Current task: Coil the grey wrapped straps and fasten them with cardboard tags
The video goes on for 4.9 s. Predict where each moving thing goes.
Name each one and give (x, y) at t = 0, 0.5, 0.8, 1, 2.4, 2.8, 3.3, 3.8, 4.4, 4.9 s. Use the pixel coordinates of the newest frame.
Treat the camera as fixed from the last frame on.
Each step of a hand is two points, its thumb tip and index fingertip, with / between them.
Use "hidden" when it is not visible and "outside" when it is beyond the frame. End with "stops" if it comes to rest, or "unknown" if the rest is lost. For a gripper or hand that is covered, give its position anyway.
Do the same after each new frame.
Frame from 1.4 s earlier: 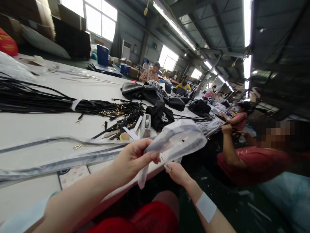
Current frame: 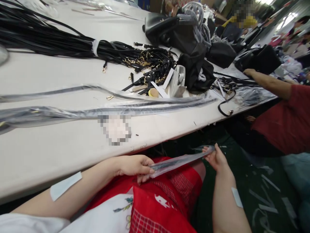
grey plastic-wrapped strap: (180, 162) (165, 165) (165, 160) (165, 159) (168, 156) (182, 148) (159, 122) (172, 156) (167, 151) (163, 155)
left hand: (159, 173)/(152, 177) (164, 169)/(159, 176) (156, 168)/(161, 169) (158, 168)/(159, 168) (174, 139)/(176, 144) (180, 152)/(174, 162) (165, 128)/(169, 130) (174, 146)/(179, 167) (169, 161)/(164, 152) (164, 142)/(164, 164)
right hand: (213, 141)/(210, 147) (170, 161)/(163, 160) (177, 157)/(168, 151) (176, 158)/(167, 150) (164, 170)/(158, 176) (185, 147)/(184, 144) unknown

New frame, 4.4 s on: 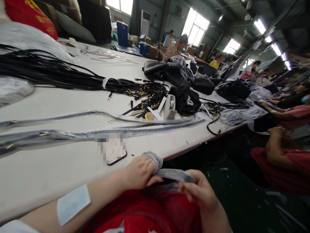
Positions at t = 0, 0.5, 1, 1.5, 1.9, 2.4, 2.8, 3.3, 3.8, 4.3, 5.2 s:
grey plastic-wrapped strap: (160, 168) (156, 173) (159, 157) (164, 179) (172, 191) (159, 169) (162, 198) (162, 176) (160, 190) (156, 205) (153, 193)
left hand: (162, 179)/(158, 171) (158, 160)/(157, 181) (159, 143)/(166, 148) (163, 201)/(160, 192) (169, 197)/(155, 208) (159, 154)/(167, 171) (166, 185)/(169, 176) (160, 163)/(162, 164) (164, 171)/(167, 173) (161, 185)/(162, 191) (151, 182)/(152, 200)
right hand: (182, 185)/(178, 193) (162, 179)/(158, 170) (152, 194)/(146, 193) (172, 212)/(164, 218) (178, 195)/(172, 186) (164, 171)/(155, 174) (165, 190)/(167, 192) (164, 181)/(162, 178) (166, 190)/(161, 178) (157, 201)/(156, 200) (156, 137)/(156, 136)

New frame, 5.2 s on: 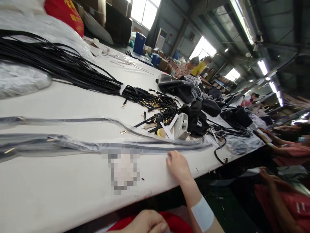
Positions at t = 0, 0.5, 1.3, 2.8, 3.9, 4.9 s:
grey plastic-wrapped strap: outside (166, 230) outside outside outside hidden
white cardboard tag: (159, 157) (158, 157) (190, 229) (179, 232) (176, 227) hidden
left hand: (171, 227)/outside (168, 220)/outside (176, 227)/outside outside outside/(179, 232) unknown
right hand: (169, 159)/(168, 157) (173, 161)/(168, 159) outside (177, 227)/outside outside/(175, 229) (187, 130)/(187, 131)

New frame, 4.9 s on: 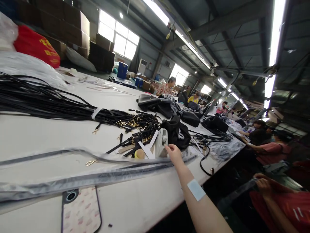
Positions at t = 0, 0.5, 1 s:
right hand: (166, 146)/(167, 147) (167, 149)/(168, 152) (167, 157)/(169, 163)

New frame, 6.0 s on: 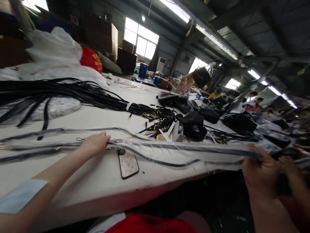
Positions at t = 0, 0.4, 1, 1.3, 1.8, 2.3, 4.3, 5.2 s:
grey plastic-wrapped strap: (186, 149) (272, 170) outside (210, 222) (170, 209) (165, 218) (164, 184) (175, 200)
left hand: (106, 142)/(107, 143) (109, 140)/(113, 137) outside outside (163, 219)/outside (161, 203)/(150, 224) (169, 155)/(175, 160) (178, 188)/(176, 212)
right hand: (245, 149)/(239, 150) outside (296, 180)/(287, 179) (259, 203)/(258, 205) (190, 198)/(189, 191) (169, 211)/(173, 223) (160, 214)/(157, 200) (183, 200)/(182, 183)

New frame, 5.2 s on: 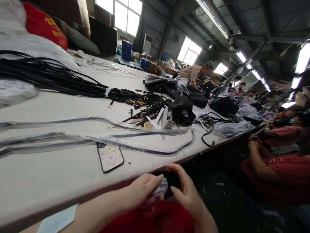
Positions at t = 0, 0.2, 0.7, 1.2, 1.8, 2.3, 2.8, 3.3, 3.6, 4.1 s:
grey plastic-wrapped strap: (160, 188) (158, 181) (164, 180) (156, 178) (161, 176) (160, 198) (158, 176) (156, 205) (157, 180) (150, 225)
left hand: (164, 175)/(162, 199) (161, 163)/(168, 183) (164, 195)/(158, 189) (159, 157)/(167, 182) (163, 194)/(159, 187) (167, 208)/(152, 217) (156, 163)/(166, 175) (164, 189)/(161, 190) (154, 165)/(154, 173) (156, 201)/(161, 198)
right hand: (170, 185)/(169, 168) (155, 183)/(147, 185) (187, 185)/(181, 198) (156, 182)/(149, 183) (168, 212)/(162, 210) (169, 200)/(168, 205) (165, 178)/(155, 181) (161, 197)/(164, 202) (158, 185)/(157, 180) (151, 222)/(150, 218)

